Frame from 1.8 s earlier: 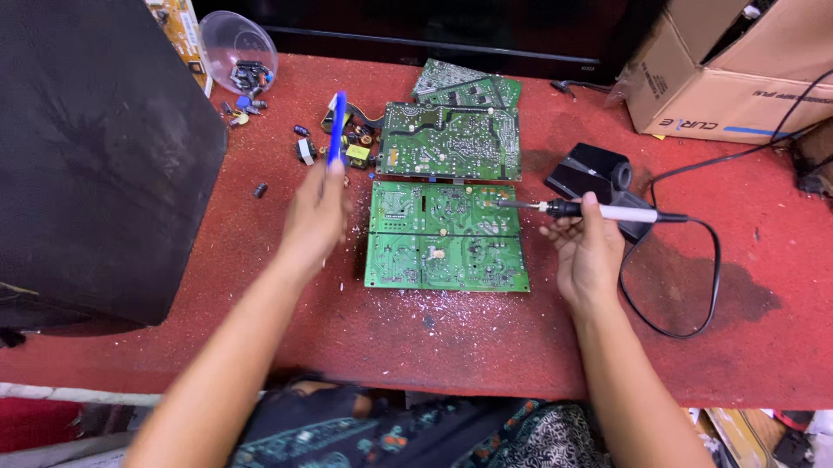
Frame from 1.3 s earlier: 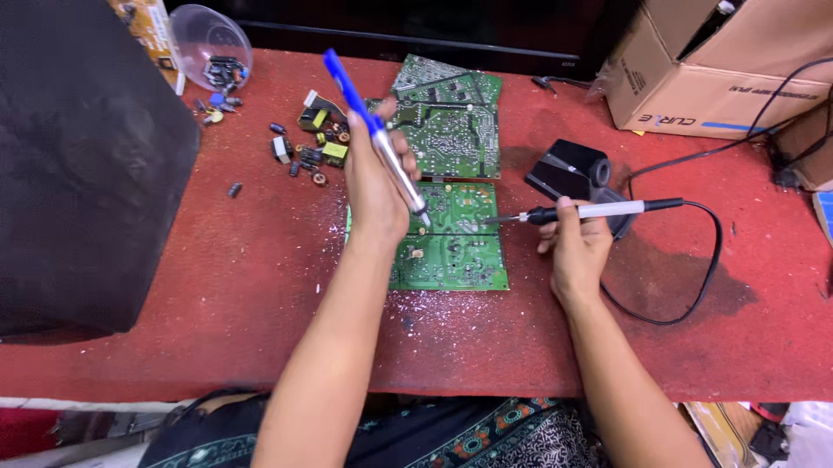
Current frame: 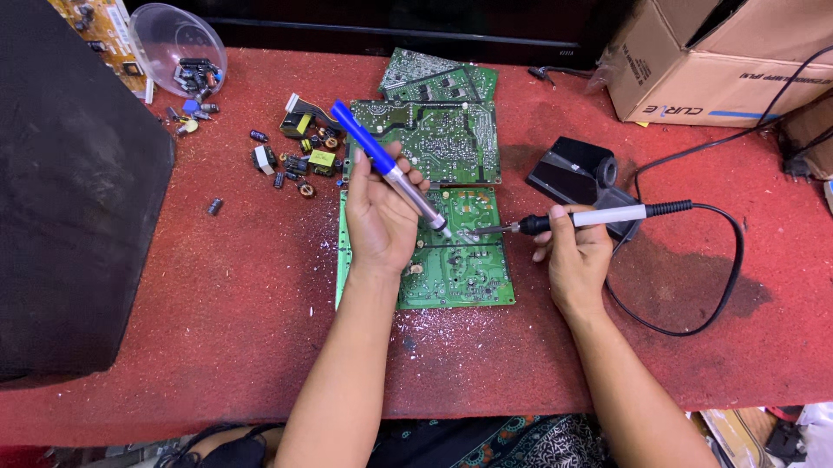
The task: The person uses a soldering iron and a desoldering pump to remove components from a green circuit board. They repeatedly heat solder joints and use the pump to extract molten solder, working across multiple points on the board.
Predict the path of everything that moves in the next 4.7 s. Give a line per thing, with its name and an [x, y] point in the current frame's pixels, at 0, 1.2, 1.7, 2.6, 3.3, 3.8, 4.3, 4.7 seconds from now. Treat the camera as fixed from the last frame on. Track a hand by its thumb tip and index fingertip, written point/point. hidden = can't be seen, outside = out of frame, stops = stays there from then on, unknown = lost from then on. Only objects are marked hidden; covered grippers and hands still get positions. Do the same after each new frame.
white and black soldering iron: [575, 220] [566, 193] [559, 183] [571, 198] [571, 209] [573, 202] [571, 205] [571, 198]
right hand: [559, 208]/[556, 212] [533, 189]/[542, 196] [526, 185]/[538, 193] [547, 191]/[550, 200] [541, 199]/[547, 209] [544, 196]/[549, 205] [543, 197]/[548, 208] [543, 190]/[546, 203]

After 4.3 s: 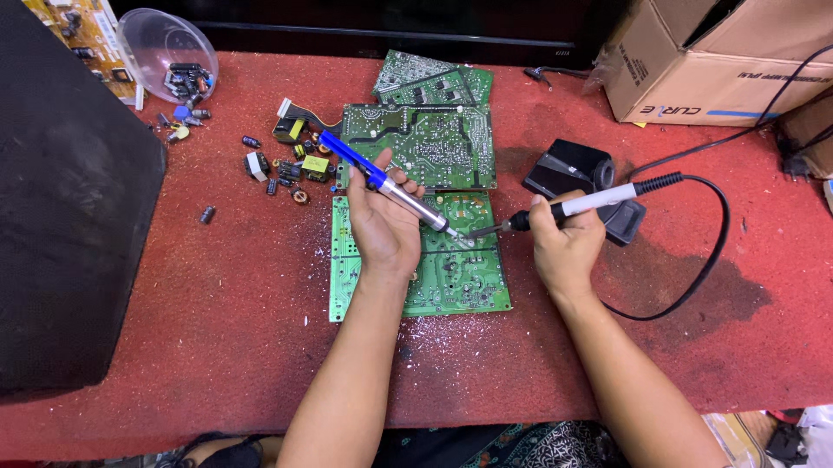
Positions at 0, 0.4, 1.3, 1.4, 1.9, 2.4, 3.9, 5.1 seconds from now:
white and black soldering iron: [568, 208] [567, 201] [562, 197] [558, 192] [555, 179] [569, 230] [561, 275] [573, 245]
right hand: [539, 201]/[544, 212] [539, 193]/[542, 207] [532, 193]/[538, 202] [528, 188]/[533, 199] [525, 180]/[532, 190] [531, 222]/[541, 229] [525, 254]/[535, 259] [547, 227]/[549, 243]

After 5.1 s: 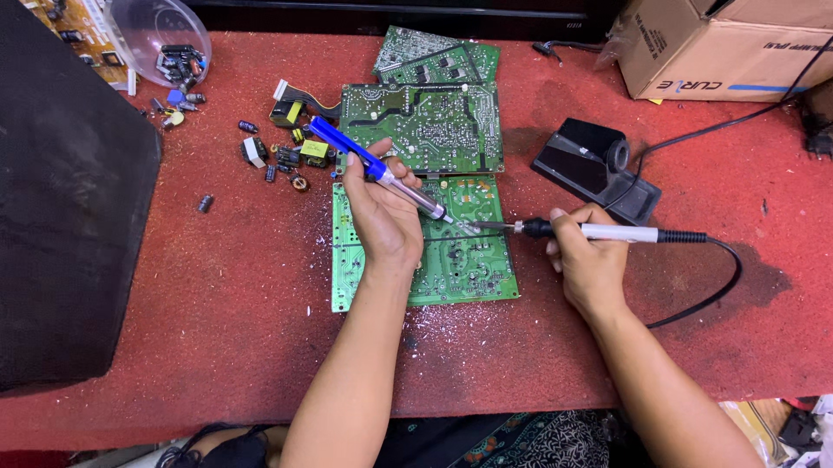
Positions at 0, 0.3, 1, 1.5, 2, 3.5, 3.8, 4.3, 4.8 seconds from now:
blue and silver desoldering pump: [385, 175] [385, 176] [387, 174] [387, 174] [386, 175] [467, 156] [453, 164] [389, 185] [395, 196]
white and black soldering iron: [583, 230] [585, 224] [582, 213] [577, 210] [573, 208] [613, 202] stops
left hand: [350, 158]/[385, 144] [349, 157]/[384, 144] [352, 155]/[388, 142] [352, 155]/[387, 142] [351, 157]/[384, 142] [485, 166]/[478, 136] [470, 164]/[467, 148] [322, 146]/[392, 154] [362, 153]/[415, 137]
right hand: [556, 211]/[558, 229] [554, 206]/[560, 224] [545, 200]/[554, 216] [547, 194]/[557, 212] [545, 194]/[553, 211] [597, 180]/[602, 200] stops

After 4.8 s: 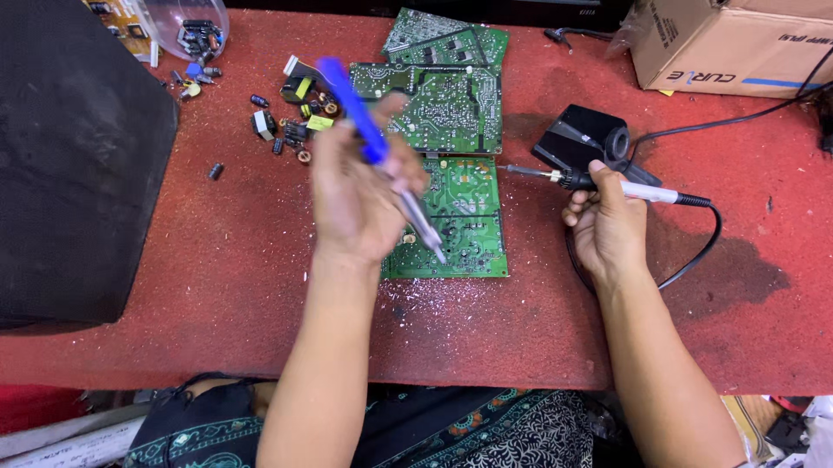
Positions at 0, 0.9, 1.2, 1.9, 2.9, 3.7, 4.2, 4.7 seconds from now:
blue and silver desoldering pump: [384, 162] [347, 137] [344, 136] [362, 135] [360, 132] [322, 165] stops
white and black soldering iron: [609, 186] [570, 188] [551, 187] [554, 190] [542, 163] [544, 176] stops
left hand: [353, 118]/[405, 106] [310, 119]/[328, 107] [309, 121]/[324, 107] [334, 121]/[345, 103] [336, 119]/[345, 98] [304, 127]/[330, 134] [306, 129]/[330, 139] [311, 130]/[331, 138]
right hand: [593, 162]/[600, 182] [538, 177]/[540, 172] [519, 174]/[521, 175] [525, 178]/[526, 180] [499, 156]/[508, 170] [515, 163]/[516, 175] stops

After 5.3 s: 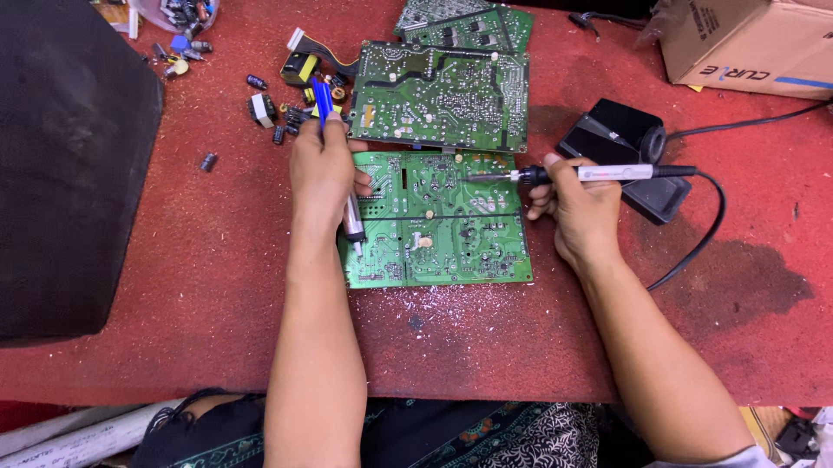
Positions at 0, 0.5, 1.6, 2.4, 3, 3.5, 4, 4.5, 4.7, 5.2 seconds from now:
white and black soldering iron: [579, 173] [579, 172] [577, 170] [581, 169] [579, 170] [577, 171] [580, 174] [566, 208] stops
right hand: [546, 157]/[547, 171] [547, 156]/[548, 169] [560, 158]/[552, 167] [567, 158]/[556, 168] [566, 157]/[553, 167] [563, 159]/[550, 168] [566, 163]/[552, 168] [548, 206]/[545, 188] [548, 206]/[546, 189] [554, 210]/[549, 195]

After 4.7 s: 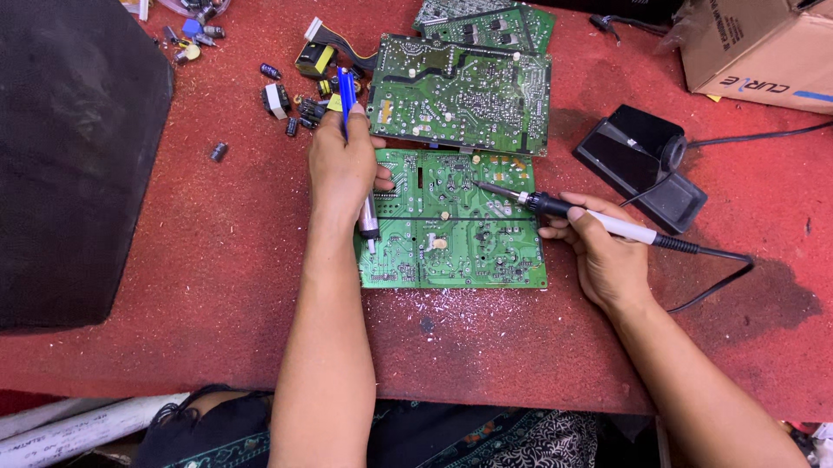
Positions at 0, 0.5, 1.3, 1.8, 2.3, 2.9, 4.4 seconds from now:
right hand: [564, 211]/[562, 193] [570, 215]/[564, 199] [580, 210]/[573, 197] [574, 210]/[568, 197] [578, 205]/[569, 195] stops

